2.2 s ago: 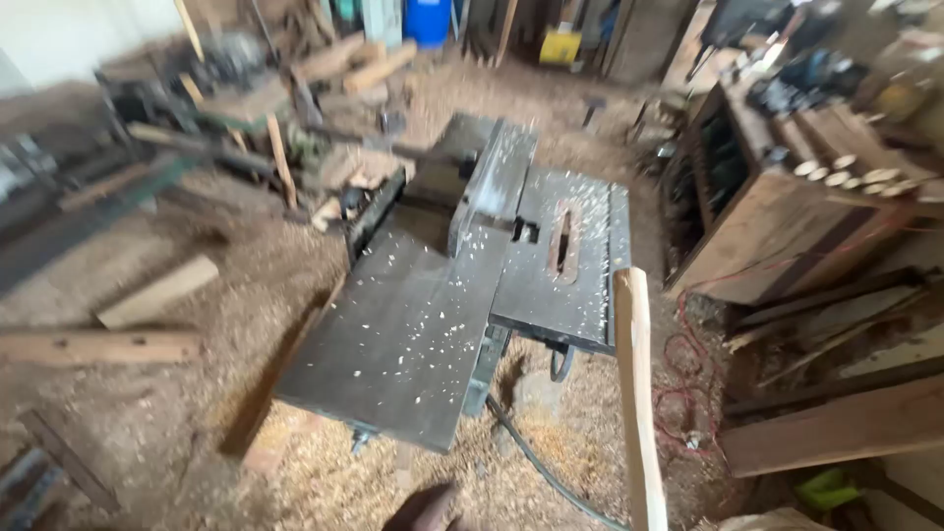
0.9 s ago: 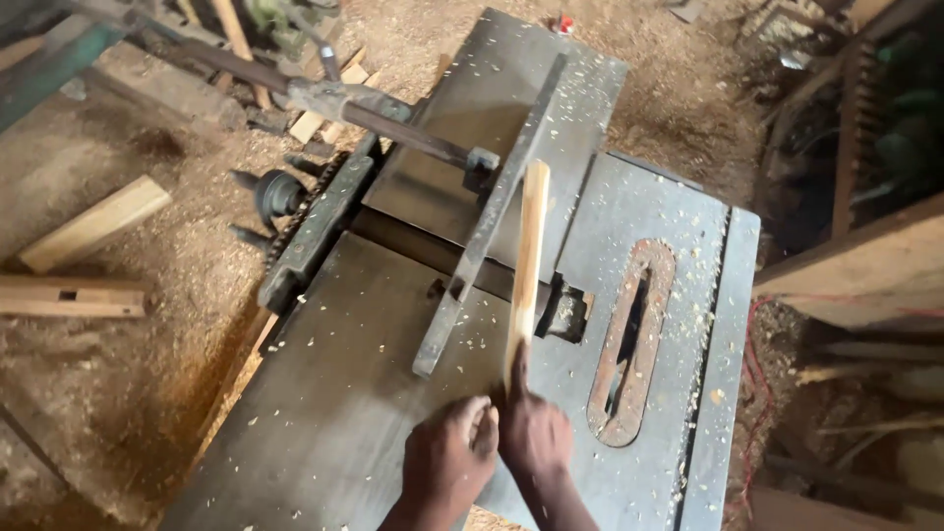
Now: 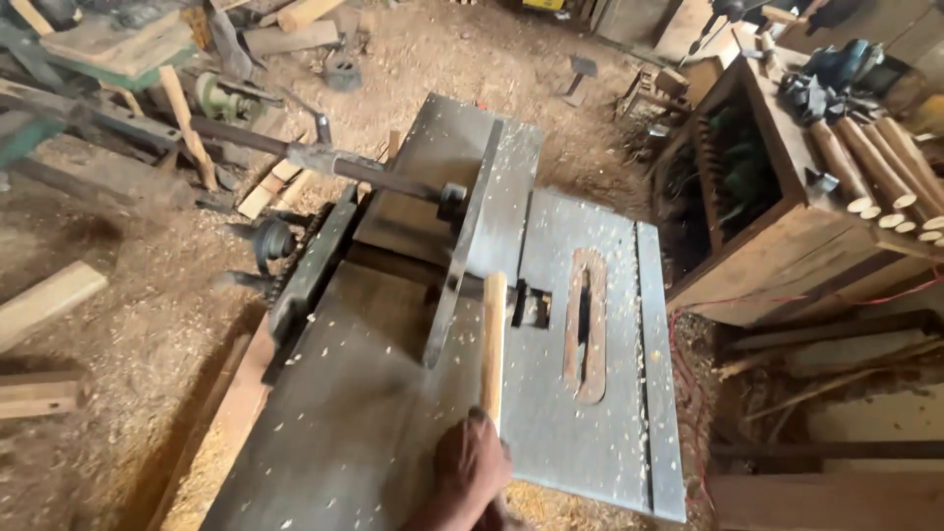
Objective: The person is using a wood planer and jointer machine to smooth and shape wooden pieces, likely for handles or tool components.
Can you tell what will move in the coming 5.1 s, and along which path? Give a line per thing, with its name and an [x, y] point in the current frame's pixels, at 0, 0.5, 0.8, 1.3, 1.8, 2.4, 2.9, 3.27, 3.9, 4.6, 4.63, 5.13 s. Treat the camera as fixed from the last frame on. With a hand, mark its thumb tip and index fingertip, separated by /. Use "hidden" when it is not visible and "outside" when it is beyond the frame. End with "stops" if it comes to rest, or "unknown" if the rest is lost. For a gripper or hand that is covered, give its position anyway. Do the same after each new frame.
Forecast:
pale wooden handle stick: [491, 391] [511, 275] [511, 314] [514, 419] [504, 271] [490, 389] [496, 291] [492, 341] [501, 304] [517, 418] [517, 417] [502, 269]
left hand: [495, 404]/[483, 404] [503, 336]/[491, 337] [519, 357]/[503, 359] [519, 460]/[503, 455] [507, 319]/[487, 323] [507, 443]/[489, 463] [502, 330]/[486, 350] [505, 383]/[487, 394] [508, 337]/[490, 348] [522, 461]/[506, 478] [520, 466]/[505, 485] [511, 320]/[492, 324]
right hand: [480, 472]/[488, 455] [498, 361]/[508, 325] [500, 425]/[506, 404] [499, 501]/[519, 460] [488, 373]/[500, 364] [492, 491]/[519, 452] [488, 377]/[509, 348] [486, 448]/[500, 412] [485, 393]/[498, 366] [499, 483]/[510, 453] [500, 482]/[513, 450] [487, 349]/[499, 326]

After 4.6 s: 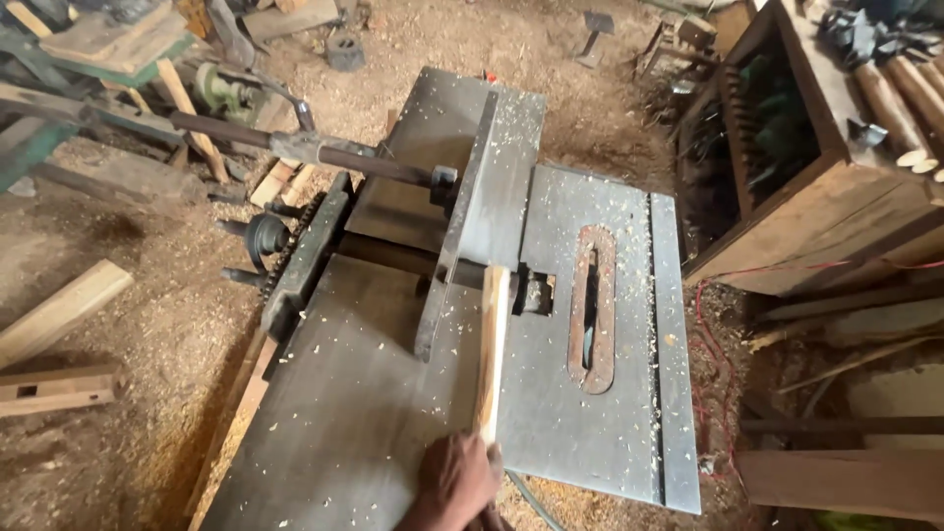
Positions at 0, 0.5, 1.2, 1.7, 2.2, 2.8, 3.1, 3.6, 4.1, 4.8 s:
pale wooden handle stick: [488, 395] [475, 242] [488, 319] [482, 303] [493, 348] [498, 324] [491, 401] [476, 253] [470, 352] [479, 347]
left hand: [490, 445]/[474, 465] [477, 291]/[460, 297] [493, 344]/[476, 357] [490, 347]/[474, 354] [489, 389]/[476, 404] [502, 370]/[481, 370] [493, 454]/[475, 447] [487, 307]/[469, 311] [476, 390]/[462, 389] [484, 392]/[468, 399]
right hand: [467, 461]/[482, 428] [463, 327]/[477, 304] [479, 418]/[493, 377] [464, 418]/[476, 386] [467, 479]/[480, 456] [473, 446]/[486, 448] [469, 500]/[477, 470] [463, 358]/[483, 322] unknown

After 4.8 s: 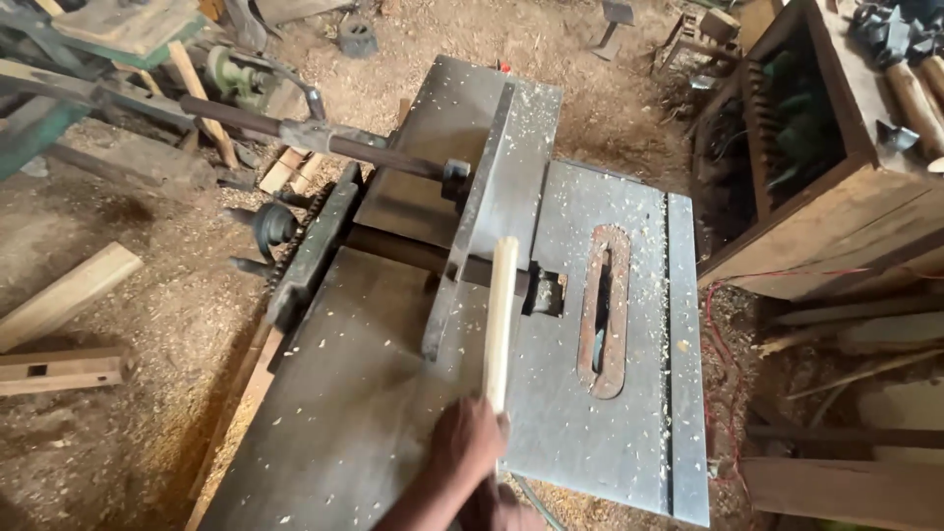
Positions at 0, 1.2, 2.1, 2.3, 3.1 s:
pale wooden handle stick: [497, 364] [511, 356] [496, 366] [510, 305] [494, 309]
left hand: [502, 414]/[485, 419] [510, 407]/[494, 414] [493, 423]/[474, 414] [510, 367]/[491, 387] [498, 342]/[480, 360]
right hand: [470, 483]/[484, 443] [488, 488]/[510, 443] [470, 486]/[488, 452] [493, 409]/[511, 379] [480, 407]/[501, 366]

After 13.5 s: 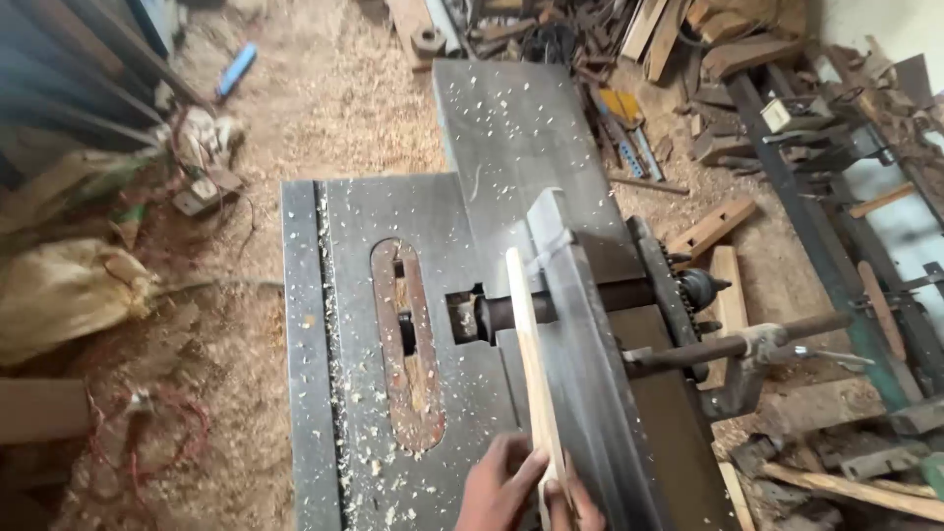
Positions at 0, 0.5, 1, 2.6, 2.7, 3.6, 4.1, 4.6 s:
pale wooden handle stick: [535, 372] [544, 390] [527, 365] [527, 314] [524, 288] [512, 386] [503, 260] [526, 396]
left hand: [538, 455]/[531, 452] [561, 459]/[548, 461] [550, 441]/[522, 459] [515, 449]/[499, 461] [508, 452]/[492, 467] [538, 452]/[522, 466] [501, 404]/[487, 432] [546, 463]/[546, 472]

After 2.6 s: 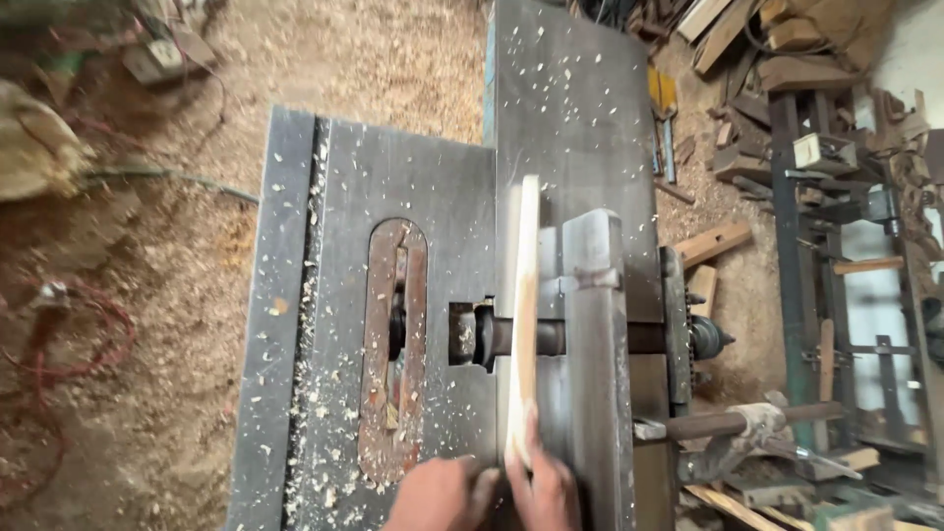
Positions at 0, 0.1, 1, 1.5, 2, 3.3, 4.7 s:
pale wooden handle stick: [525, 324] [527, 296] [496, 400] [512, 262] [507, 411] [512, 402] [524, 359]
left hand: [491, 472]/[470, 480] [483, 474]/[462, 485] [512, 475]/[491, 484] [486, 425]/[463, 448] [519, 489]/[515, 493] [524, 499]/[493, 515] [526, 456]/[494, 480]
right hand: [515, 455]/[536, 407] [515, 420]/[536, 376] unknown

